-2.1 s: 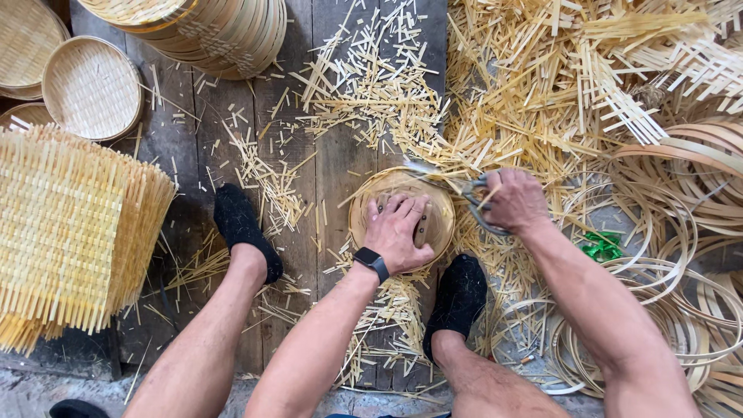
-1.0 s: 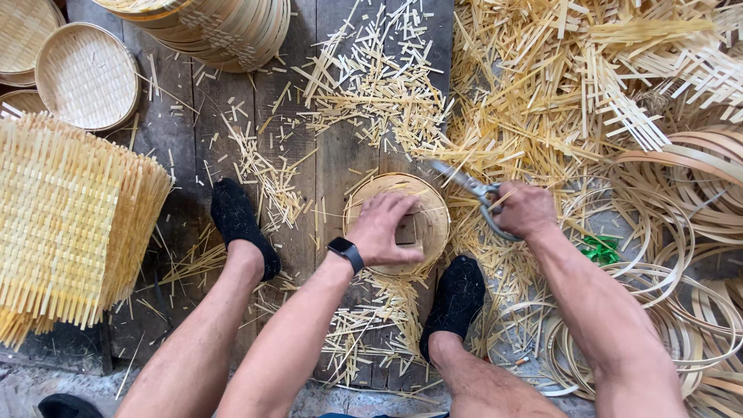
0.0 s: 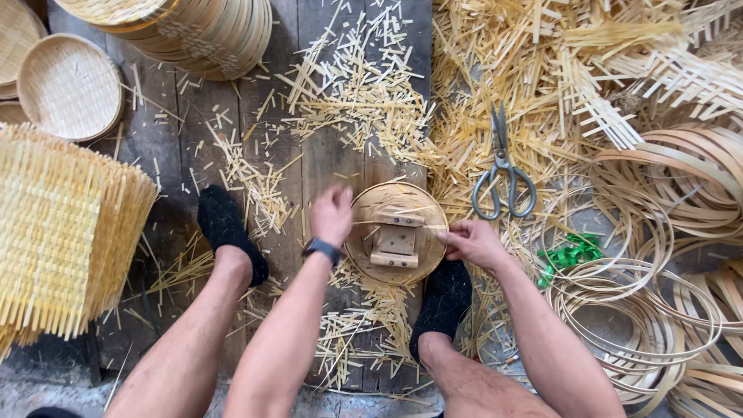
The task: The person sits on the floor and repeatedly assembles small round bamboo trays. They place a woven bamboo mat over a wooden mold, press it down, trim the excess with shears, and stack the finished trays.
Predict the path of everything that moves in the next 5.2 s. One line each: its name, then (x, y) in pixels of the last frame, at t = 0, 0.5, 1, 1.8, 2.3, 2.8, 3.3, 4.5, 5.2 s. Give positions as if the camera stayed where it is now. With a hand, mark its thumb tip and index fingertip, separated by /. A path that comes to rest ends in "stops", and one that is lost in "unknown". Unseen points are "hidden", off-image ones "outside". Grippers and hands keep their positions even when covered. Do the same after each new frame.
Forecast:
round wooden mold with handle: (396, 233) (397, 229) (396, 203) (411, 216) (480, 231) (478, 226) (483, 233) (375, 206) hidden
round woven bamboo tray: (396, 233) (397, 230) (396, 203) (365, 209) (346, 213) (332, 191) outside outside outside
square woven bamboo mat: (41, 235) (41, 235) (41, 235) (41, 235) (41, 235) (41, 235) (41, 235) outside (372, 196)
left hand: (361, 193)/(351, 187) (354, 225)/(346, 221) (370, 238)/(374, 238) (389, 219)/(387, 198) (301, 175)/(300, 199) (375, 221)/(373, 204) (143, 16)/outside (87, 256)/(35, 230) (354, 242)/(332, 212)
right hand: (440, 232)/(445, 230) (441, 235)/(439, 236) (430, 233)/(429, 236) (398, 251)/(428, 219) (496, 250)/(476, 232) (497, 246)/(487, 225) (503, 252)/(499, 228) (519, 219)/(512, 215) (422, 209)/(431, 192)

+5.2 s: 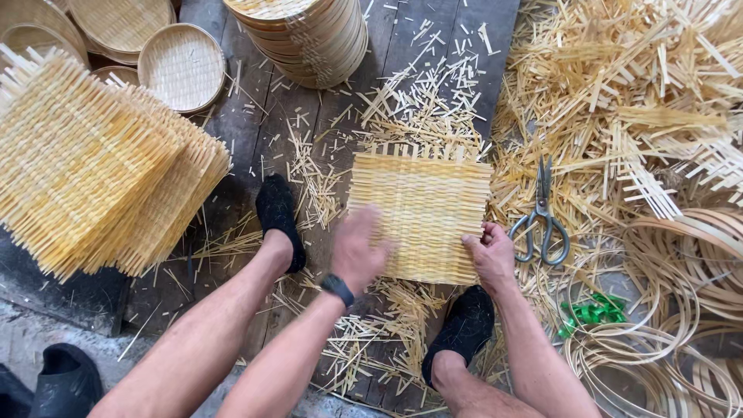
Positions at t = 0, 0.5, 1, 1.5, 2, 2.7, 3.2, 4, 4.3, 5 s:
square woven bamboo mat: (418, 216) (409, 215) (426, 233) (426, 233) (426, 233) (426, 233) (426, 233) (426, 233) (426, 233) (438, 215)
thin bamboo ring: hidden hidden (653, 305) (498, 280) (450, 221) (430, 225) (425, 224) (427, 221) (431, 232) (433, 226)
left hand: (397, 252)/(384, 219) (368, 219)/(358, 202) (355, 192)/(329, 170) (398, 227)/(411, 248) (367, 214)/(379, 237) (365, 206)/(369, 197) (372, 214)/(368, 208) (375, 216)/(369, 211) (379, 222)/(372, 216) (429, 174)/(433, 166)
right hand: (466, 237)/(475, 224) (543, 275)/(560, 269) (617, 351)/(618, 343) (621, 283)/(586, 284) (568, 223)/(543, 218) (489, 226)/(495, 219) (482, 227)/(484, 216) (482, 224)/(487, 220) (484, 233)/(490, 225) (390, 274)/(394, 229)

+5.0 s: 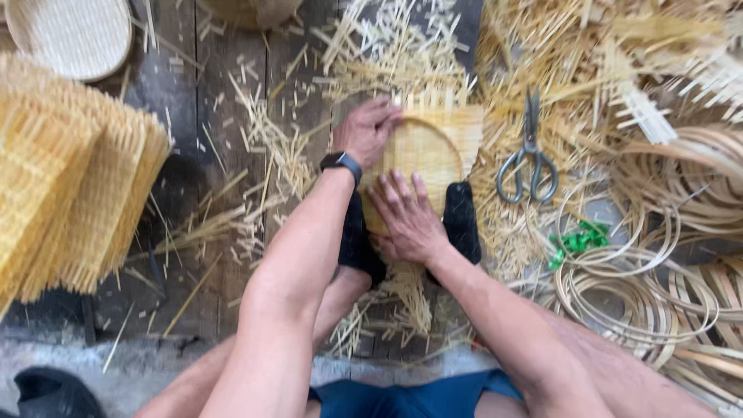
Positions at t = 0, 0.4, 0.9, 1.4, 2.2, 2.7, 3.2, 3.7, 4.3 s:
metal shears: (529, 149) (529, 149) (529, 149) (529, 149) (542, 163) (498, 184) (485, 164) (471, 157) (486, 153)
round wooden mold with handle: hidden hidden hidden hidden (392, 177) (409, 178) (406, 177) (416, 185) (413, 177)
square woven bamboo mat: (418, 163) (424, 156) (415, 175) (406, 184) (399, 179) (414, 180) (409, 180) (418, 187) (417, 177)
thin bamboo ring: (412, 174) (418, 165) (413, 178) (403, 181) (392, 180) (408, 181) (404, 178) (413, 188) (412, 178)
left hand: (402, 114)/(405, 104) (403, 110)/(405, 99) (407, 105)/(395, 126) (421, 143)/(409, 121) (417, 187)/(373, 140) (431, 194)/(415, 138) (442, 195)/(409, 141) (433, 215)/(436, 158) (432, 212)/(428, 150)
right hand: (372, 233)/(370, 184) (379, 218)/(372, 184) (431, 111)/(431, 119) (563, 159)/(565, 162) (528, 201)/(538, 193) (497, 206)/(519, 186) (490, 182)/(515, 173) (494, 171)/(512, 161) (511, 156)/(523, 159)

